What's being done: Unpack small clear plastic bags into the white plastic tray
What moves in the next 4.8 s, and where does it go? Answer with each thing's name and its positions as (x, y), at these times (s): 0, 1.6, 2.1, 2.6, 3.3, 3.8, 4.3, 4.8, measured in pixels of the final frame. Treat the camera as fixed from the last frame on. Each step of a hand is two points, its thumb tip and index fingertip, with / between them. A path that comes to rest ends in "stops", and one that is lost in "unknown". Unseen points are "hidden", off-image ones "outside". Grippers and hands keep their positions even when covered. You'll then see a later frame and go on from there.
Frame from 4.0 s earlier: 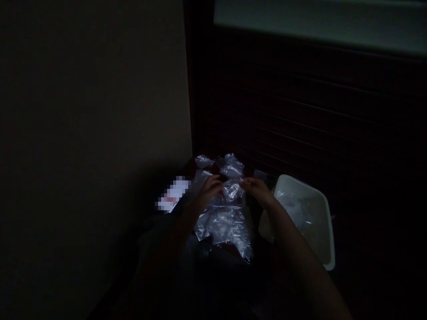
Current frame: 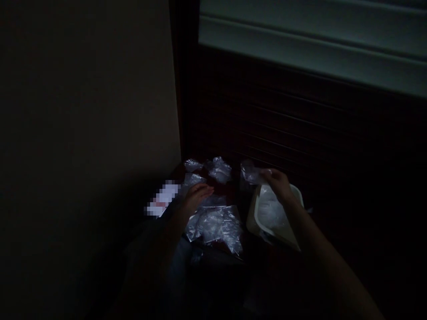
small clear plastic bag: (254, 173) (268, 208) (271, 204) (269, 204) (272, 208) hidden hidden hidden
small clear plastic bag: hidden hidden hidden hidden hidden (215, 201) (219, 183) (220, 191)
right hand: (263, 172)/(262, 173) (263, 194)/(260, 195) (260, 206)/(257, 199) (260, 201)/(259, 193) (220, 199)/(218, 202) (219, 197)/(220, 198) (229, 179)/(230, 181) (225, 185)/(227, 186)

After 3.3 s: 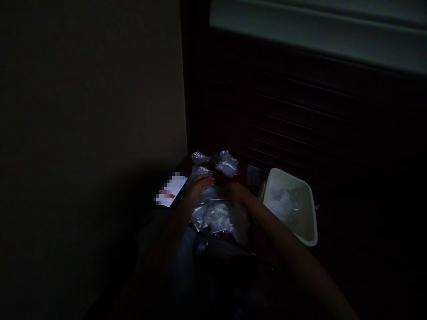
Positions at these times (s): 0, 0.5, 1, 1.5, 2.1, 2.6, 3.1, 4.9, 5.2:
small clear plastic bag: hidden (221, 194) (226, 176) (227, 184) (230, 184) (218, 184) (226, 188) (220, 177) (220, 176)
left hand: (210, 177)/(209, 177) (210, 177)/(209, 176) (215, 180)/(214, 175) (221, 184)/(219, 184) (218, 183)/(217, 183) (209, 178)/(209, 179) (236, 202)/(236, 200) (213, 176)/(215, 177) (217, 179)/(217, 179)
right hand: (226, 192)/(225, 195) (226, 190)/(226, 191) (237, 172)/(237, 174) (232, 179)/(234, 180) (238, 172)/(239, 173) (236, 174)/(235, 176) (233, 173)/(225, 182) (241, 166)/(233, 172) (235, 173)/(234, 173)

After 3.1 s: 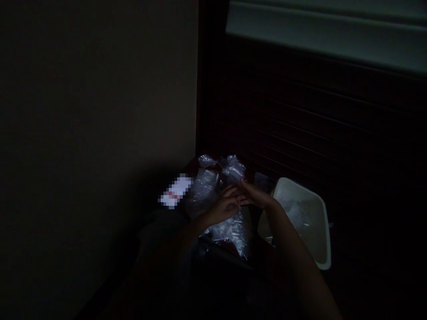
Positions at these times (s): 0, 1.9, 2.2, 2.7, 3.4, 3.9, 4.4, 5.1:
small clear plastic bag: (231, 195) (226, 183) (226, 181) (227, 185) (227, 185) (228, 183) (230, 191) (229, 189)
left hand: (240, 210)/(241, 209) (219, 181)/(221, 181) (223, 184)/(222, 185) (219, 183)/(219, 179) (219, 181)/(219, 180) (215, 180)/(217, 178) (209, 173)/(215, 181) (216, 180)/(214, 174)
right hand: (239, 180)/(231, 188) (248, 173)/(240, 178) (241, 180)/(240, 180) (242, 180)/(240, 182) (243, 181)/(243, 181) (246, 181)/(243, 178) (248, 176)/(243, 180) (240, 189)/(242, 186)

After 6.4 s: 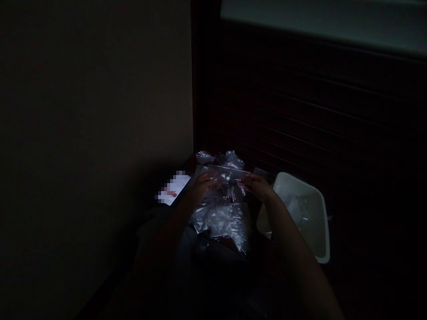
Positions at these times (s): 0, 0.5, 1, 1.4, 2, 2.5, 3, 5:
small clear plastic bag: (227, 182) (228, 185) (231, 188) (231, 187) (227, 186) (226, 186) (226, 187) (226, 192)

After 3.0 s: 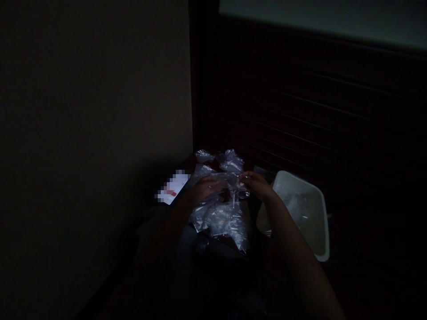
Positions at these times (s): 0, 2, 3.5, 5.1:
right hand: (239, 177)/(241, 177) (237, 179)/(237, 179) (236, 181)/(237, 175) (234, 178)/(230, 182)

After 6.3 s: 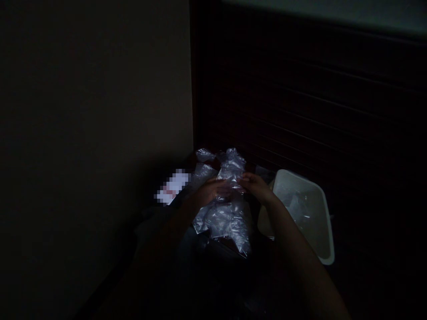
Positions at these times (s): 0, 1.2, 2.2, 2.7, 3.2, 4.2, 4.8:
small clear plastic bag: (230, 183) (228, 184) (230, 187) (232, 187) (232, 185) (302, 189) (288, 201)
left hand: (226, 180)/(230, 180) (221, 178)/(224, 174) (226, 182)/(225, 176) (228, 180)/(228, 177) (224, 178)/(225, 176) (217, 177)/(219, 179) (218, 179)/(220, 180)
right hand: (237, 179)/(239, 179) (240, 182)/(240, 182) (235, 186)/(234, 186) (236, 185)/(235, 184) (236, 183)/(235, 182) (313, 186)/(310, 185) (287, 191)/(282, 185)

